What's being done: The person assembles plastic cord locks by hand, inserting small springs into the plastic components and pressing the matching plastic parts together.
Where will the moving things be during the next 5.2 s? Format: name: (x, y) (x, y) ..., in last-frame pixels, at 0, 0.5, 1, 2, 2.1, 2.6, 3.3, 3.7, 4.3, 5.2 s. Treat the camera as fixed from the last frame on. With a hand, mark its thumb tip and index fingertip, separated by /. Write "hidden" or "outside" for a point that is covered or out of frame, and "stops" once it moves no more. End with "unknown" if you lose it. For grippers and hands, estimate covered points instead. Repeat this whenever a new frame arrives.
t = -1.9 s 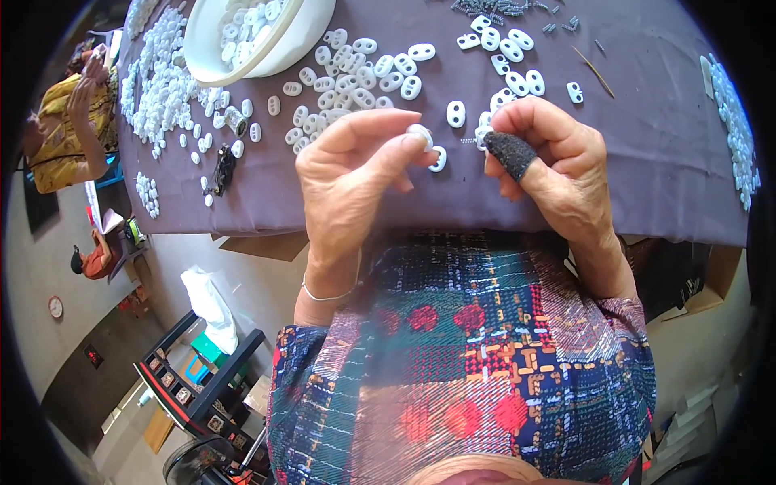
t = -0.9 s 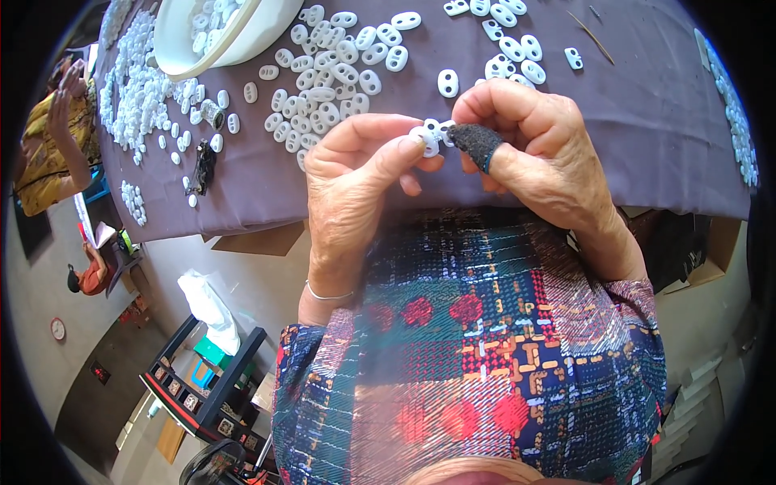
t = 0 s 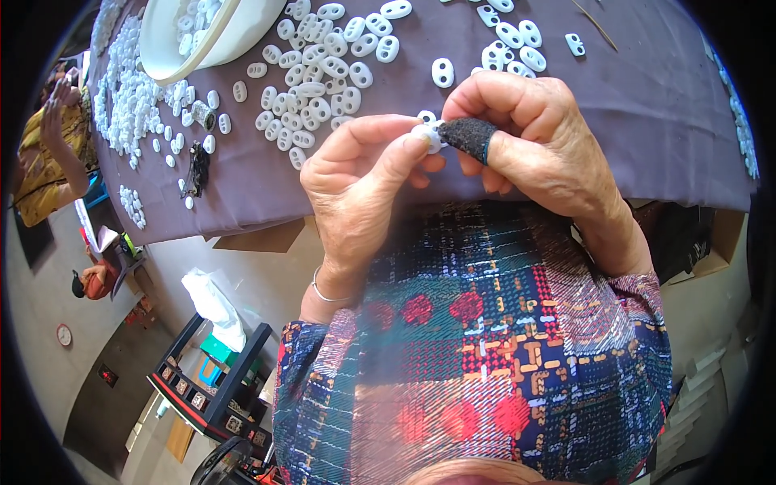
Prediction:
left hand: (418, 138)/(412, 123) (417, 138)/(411, 122) (421, 134)/(414, 119) (407, 134)/(404, 127) (415, 136)/(411, 129) (421, 137)/(417, 132) (419, 139)/(423, 136) (416, 139)/(420, 133) stops
right hand: (466, 127)/(452, 131) (464, 128)/(450, 131) (465, 124)/(445, 124) (450, 156)/(445, 113) (453, 157)/(455, 125) (455, 159)/(458, 131) (440, 159)/(453, 131) (439, 154)/(453, 136) (441, 156)/(448, 137) (449, 155)/(435, 121)

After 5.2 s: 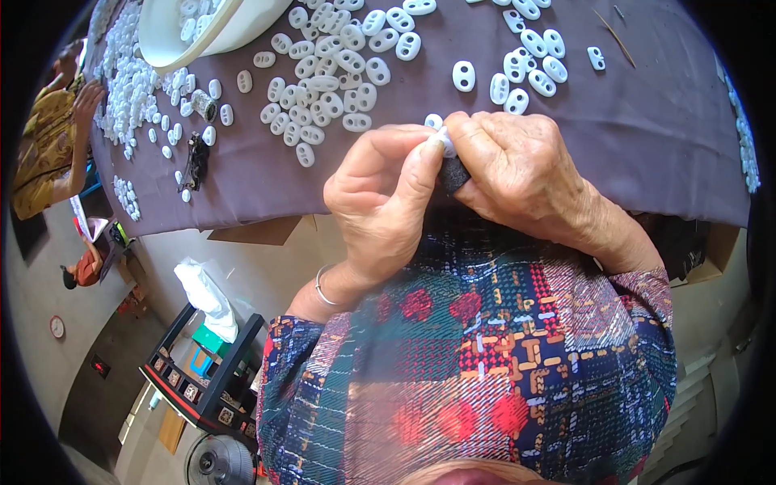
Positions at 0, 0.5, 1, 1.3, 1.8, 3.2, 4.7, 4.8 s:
white oval cord lock housing: (445, 143) (447, 143) (445, 132) (450, 125) (444, 126) hidden (469, 137) (469, 137)
left hand: (431, 148)/(434, 136) (435, 148)/(434, 134) (437, 137)/(436, 124) (434, 133)/(434, 119) (431, 131)/(433, 122) (439, 51)/(445, 31) (449, 135)/(446, 119) (437, 107)/(431, 84)
right hand: (462, 159)/(452, 125) (464, 158)/(456, 131) (463, 150)/(454, 118) (450, 146)/(449, 107) (455, 146)/(447, 111) (581, 81)/(566, 36) (539, 34)/(518, 14) (531, 38)/(504, 16)

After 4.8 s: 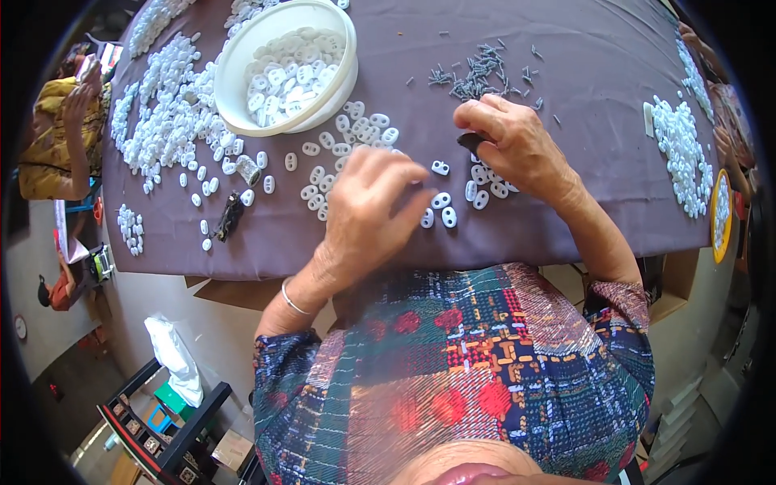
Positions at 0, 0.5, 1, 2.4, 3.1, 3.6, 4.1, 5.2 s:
white cord lock plunger: hidden hidden (463, 132) (444, 160) (442, 168) (439, 168) (441, 169) (442, 160)
small metal spring: (410, 81) hidden hidden (439, 165) (436, 170) hidden hidden (438, 160)
left hand: (419, 191)/(417, 174) (397, 75)/(388, 68) (426, 141)/(420, 135) (438, 169)/(423, 133) (434, 176)/(424, 143) (434, 179)/(425, 144) (428, 176)/(424, 146) (433, 165)/(431, 159)
right hand: (486, 137)/(468, 122) (463, 141)/(440, 125) (476, 131)/(463, 121) (458, 157)/(451, 151) (460, 163)/(450, 159) (459, 165)/(450, 163) (468, 169)/(451, 163) (470, 163)/(450, 157)

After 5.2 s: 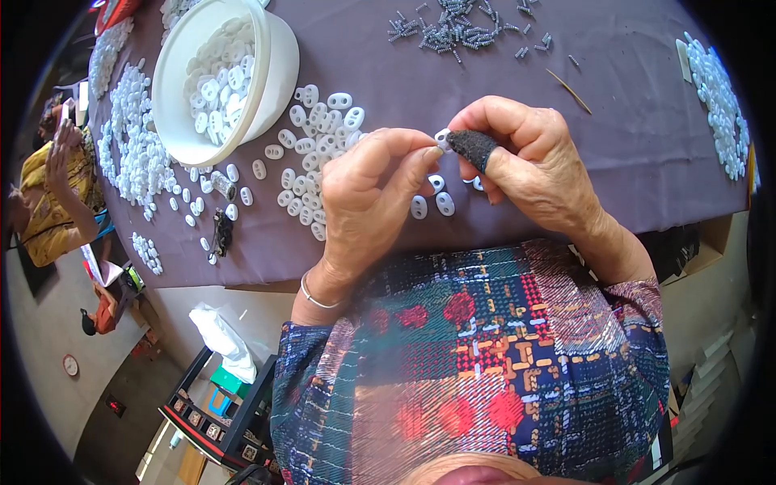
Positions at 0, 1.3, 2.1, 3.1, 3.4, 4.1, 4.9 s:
white cord lock plunger: (425, 144) (425, 144) (425, 144) (389, 147) (378, 147) (391, 136) (408, 123)
white cord lock plunger: (444, 139) (451, 147) (454, 167) (459, 116) (462, 110) (472, 101) (474, 108)
small metal spring: (436, 145) (440, 154) hidden (444, 120) (445, 111) (453, 106) (453, 112)
white oval cord lock housing: hidden hidden hidden (463, 167) (463, 167) (463, 162) (428, 139)
left hand: (432, 152)/(429, 143) (440, 166)/(433, 147) (443, 182)/(433, 175) (417, 145)/(407, 136) (410, 138)/(398, 134) (451, 172)/(443, 152) (408, 153)/(407, 135)
right hand: (479, 143)/(453, 137) (474, 153)/(461, 149) (473, 177)/(470, 168) (491, 128)/(463, 115) (498, 121)/(469, 107) (505, 112)/(480, 94) (503, 124)/(482, 106)

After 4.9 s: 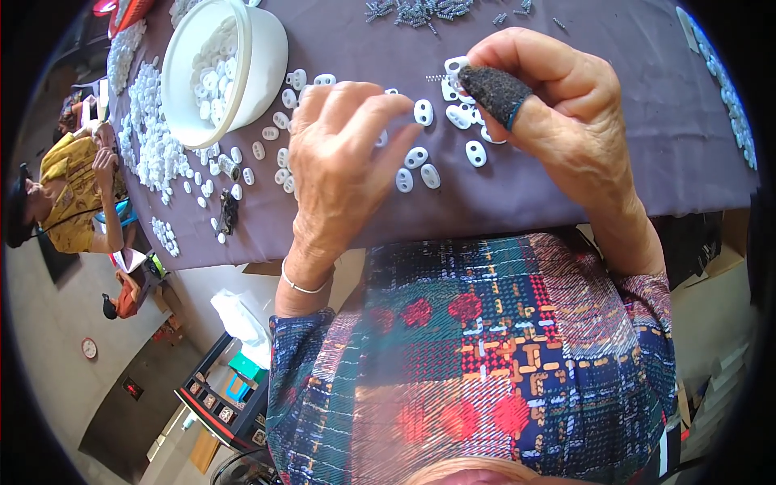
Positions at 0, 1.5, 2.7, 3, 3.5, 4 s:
white cord lock plunger: (457, 72) (454, 113) (451, 110) (449, 114) (454, 105) (452, 106)
small metal spring: (435, 78) (441, 120) hidden hidden (440, 110) (439, 111)
white oval cord lock housing: (423, 113) (426, 128) hidden hidden (421, 126) (398, 120)
left hand: (405, 127)/(400, 108) (412, 124)/(427, 120) (429, 119)/(436, 123) (431, 121)/(434, 126) (413, 113)/(435, 115) (372, 100)/(402, 96)
right hand: (489, 86)/(466, 70) (495, 129)/(478, 117) (482, 118)/(469, 113) (485, 124)/(471, 113) (488, 114)/(467, 113) (490, 117)/(469, 110)

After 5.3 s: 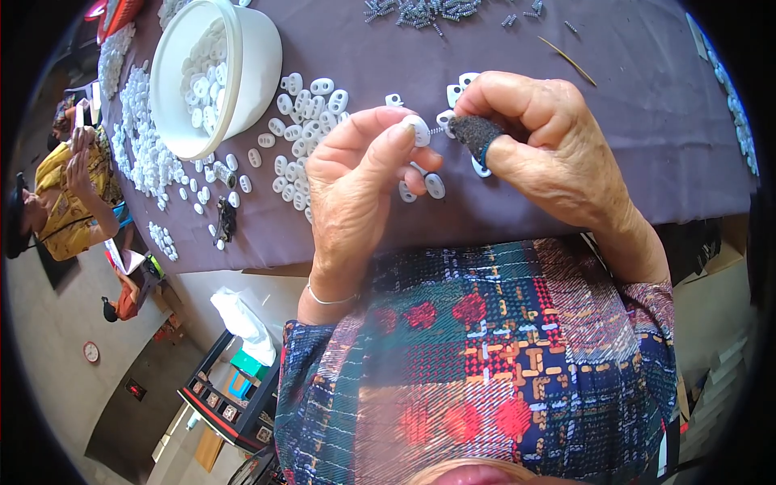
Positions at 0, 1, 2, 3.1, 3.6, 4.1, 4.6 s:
white oval cord lock housing: (417, 131) (429, 139) (427, 132) (428, 128) (448, 137) stops
left hand: (399, 128)/(409, 117) (415, 140)/(418, 128) (412, 135)/(412, 122) (407, 128)/(411, 120) (427, 138)/(430, 133) stops
right hand: (498, 135)/(469, 119) (485, 141)/(461, 122) (461, 126)/(448, 123) (454, 163)/(450, 118) (466, 161)/(464, 130) (475, 166)/(459, 119) (482, 165)/(456, 125)

